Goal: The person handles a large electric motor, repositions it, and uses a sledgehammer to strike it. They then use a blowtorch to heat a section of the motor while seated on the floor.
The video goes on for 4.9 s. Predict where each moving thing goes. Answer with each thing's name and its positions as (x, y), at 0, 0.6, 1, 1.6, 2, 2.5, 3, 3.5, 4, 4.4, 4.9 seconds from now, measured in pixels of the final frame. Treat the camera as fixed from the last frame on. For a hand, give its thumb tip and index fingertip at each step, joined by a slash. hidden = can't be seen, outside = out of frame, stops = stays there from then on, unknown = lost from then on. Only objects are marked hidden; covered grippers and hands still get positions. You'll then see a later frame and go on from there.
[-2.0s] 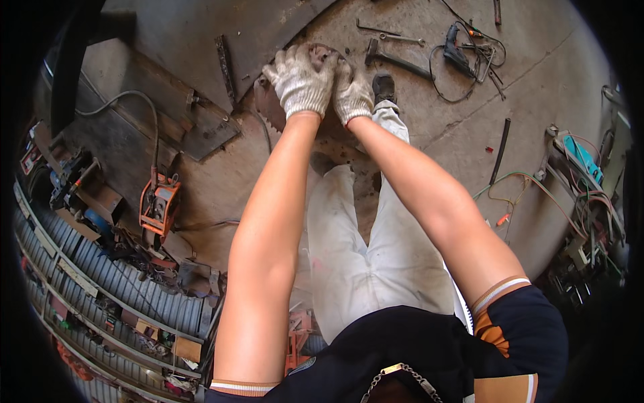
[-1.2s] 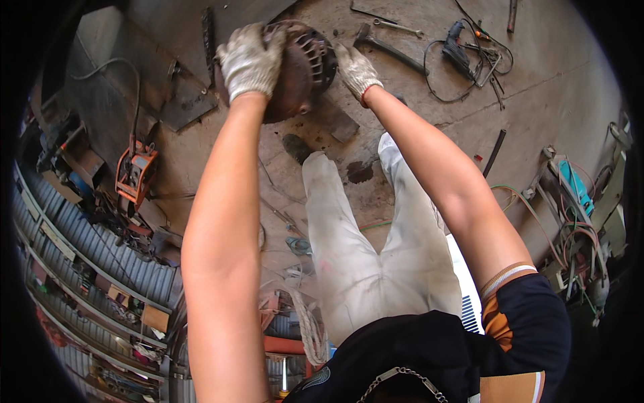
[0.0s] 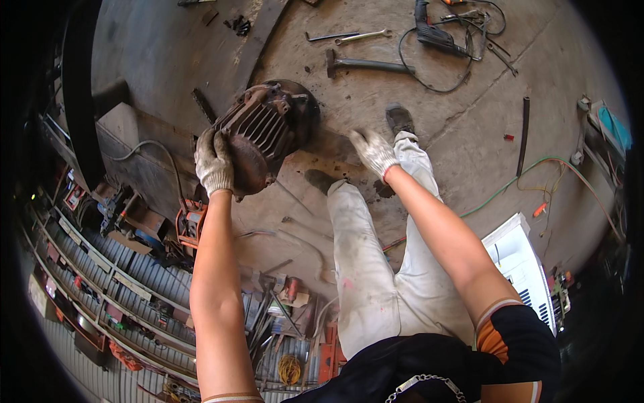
large rusty electric motor: (262, 129) (238, 154) (264, 128) (266, 127) (263, 129) (282, 118) (296, 99) (288, 101) (290, 103) (267, 132) (259, 136)
long grey cable: (287, 191) (287, 191) (287, 191) (287, 191) (287, 191) (287, 191) (267, 187) (263, 230) (241, 206) stops
left hand: (218, 136)/(211, 132) (225, 121)/(198, 123) (298, 211)/(295, 205) (295, 214)/(297, 215) (276, 184)/(280, 179) (262, 151)/(261, 154) (272, 147)/(269, 149) (228, 183)/(229, 182) (263, 174)/(264, 172) (257, 139)/(265, 139) (226, 182)/(232, 174)
right hand: (349, 132)/(356, 132) (229, 122)/(245, 102) (238, 96)/(260, 72) (241, 98)/(266, 76) (244, 100)/(263, 79) (256, 93)/(270, 68) (232, 94)/(261, 72) (223, 101)/(249, 78) (230, 92)/(252, 74) (239, 95)/(254, 77) (238, 124)/(237, 100)

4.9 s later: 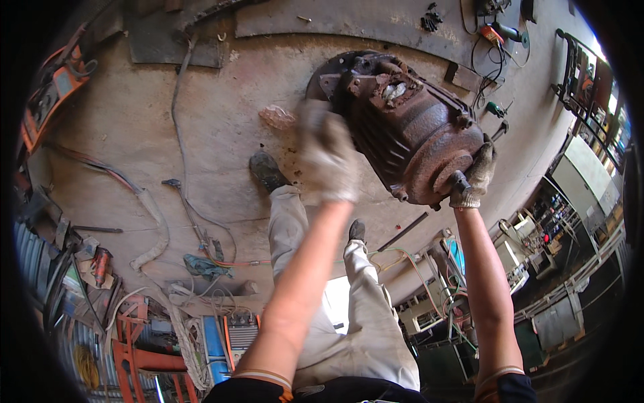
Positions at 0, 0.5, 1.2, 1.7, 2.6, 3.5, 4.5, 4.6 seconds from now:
large rusty electric motor: (401, 123) (391, 113) (404, 121) (414, 122) (414, 120) (416, 121) (428, 126) (429, 125)
left hand: (334, 117)/(318, 104) (463, 132)/(437, 103) (433, 110)/(377, 75) (382, 112)/(349, 113) (352, 102)/(335, 123) (353, 100)/(328, 114) (421, 108)/(390, 78) (423, 102)/(399, 79)
right hand: (480, 148)/(486, 132) (475, 138)/(474, 132) (463, 134)/(464, 127) (459, 135)/(464, 126) (454, 137)/(459, 127) (454, 136)/(459, 126) (449, 131)/(457, 123) (449, 131)/(459, 123)

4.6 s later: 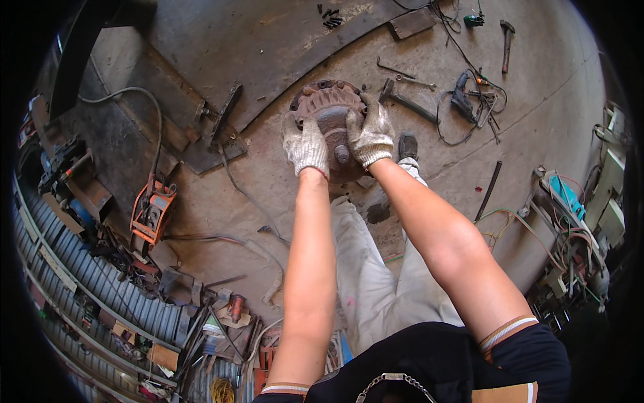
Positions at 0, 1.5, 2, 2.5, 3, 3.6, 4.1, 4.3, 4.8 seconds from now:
large rusty electric motor: (332, 121) (341, 115) (348, 120) (335, 125) (324, 128) (318, 130) (329, 127) stops
left hand: (307, 117)/(293, 113) (344, 120)/(327, 104) (319, 122)/(301, 109) (310, 125)/(282, 113) (301, 121)/(271, 113) (287, 132)/(269, 112) (302, 126)/(280, 110) (306, 126)/(283, 109) (307, 124)/(279, 113)
right hand: (351, 111)/(364, 94) (341, 116)/(351, 96) (378, 127)/(377, 117) (389, 162)/(383, 166) (400, 152)/(388, 154) (404, 147)/(390, 149) (397, 151)/(385, 153) stops

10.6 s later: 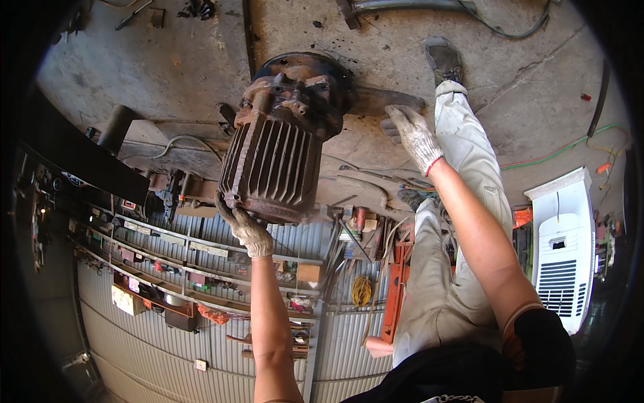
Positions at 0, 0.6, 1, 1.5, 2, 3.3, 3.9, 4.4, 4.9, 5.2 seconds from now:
large rusty electric motor: (282, 138) (281, 138) (282, 139) (278, 140) (278, 141) (279, 141) (276, 144) (276, 154) (292, 136) (274, 173)
left hand: (228, 205)/(217, 193) (229, 204)/(215, 192) (229, 204)/(216, 193) (227, 208)/(218, 191) (226, 207)/(219, 190) (237, 204)/(217, 189) (232, 200)/(219, 184) (231, 191)/(221, 174) (233, 177)/(225, 161) (234, 177)/(220, 159)

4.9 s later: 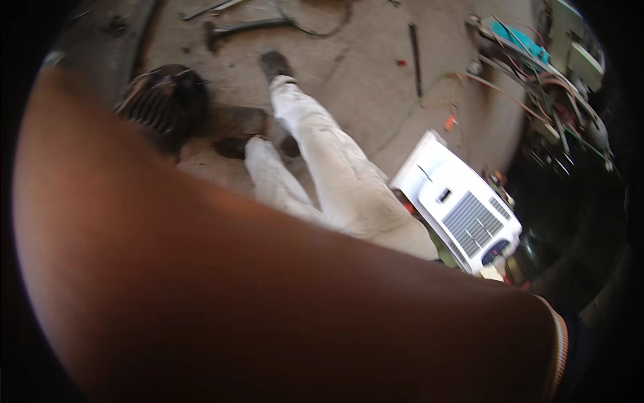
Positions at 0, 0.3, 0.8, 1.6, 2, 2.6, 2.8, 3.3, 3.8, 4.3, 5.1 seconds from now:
large rusty electric motor: (163, 106) (144, 137) (132, 151) (137, 138) stops
left hand: (108, 146)/(102, 138) (110, 139)/(101, 129) (97, 171)/(89, 163) (119, 183)/(144, 176) (119, 186)/(145, 178) (117, 189)/(145, 180) (118, 190)/(144, 180) (117, 187)/(141, 180) (117, 184)/(140, 175) (119, 186)/(143, 178) (117, 192)/(144, 183)
right hand: (106, 76)/(121, 71) (93, 71)/(109, 64) (126, 99)/(143, 86) (129, 101)/(149, 86) (138, 99)/(152, 89) (130, 115)/(147, 92) (136, 108)/(148, 92) (137, 96)/(152, 87) (138, 94)/(155, 84) (139, 97)/(154, 88) (144, 102)/(151, 93)

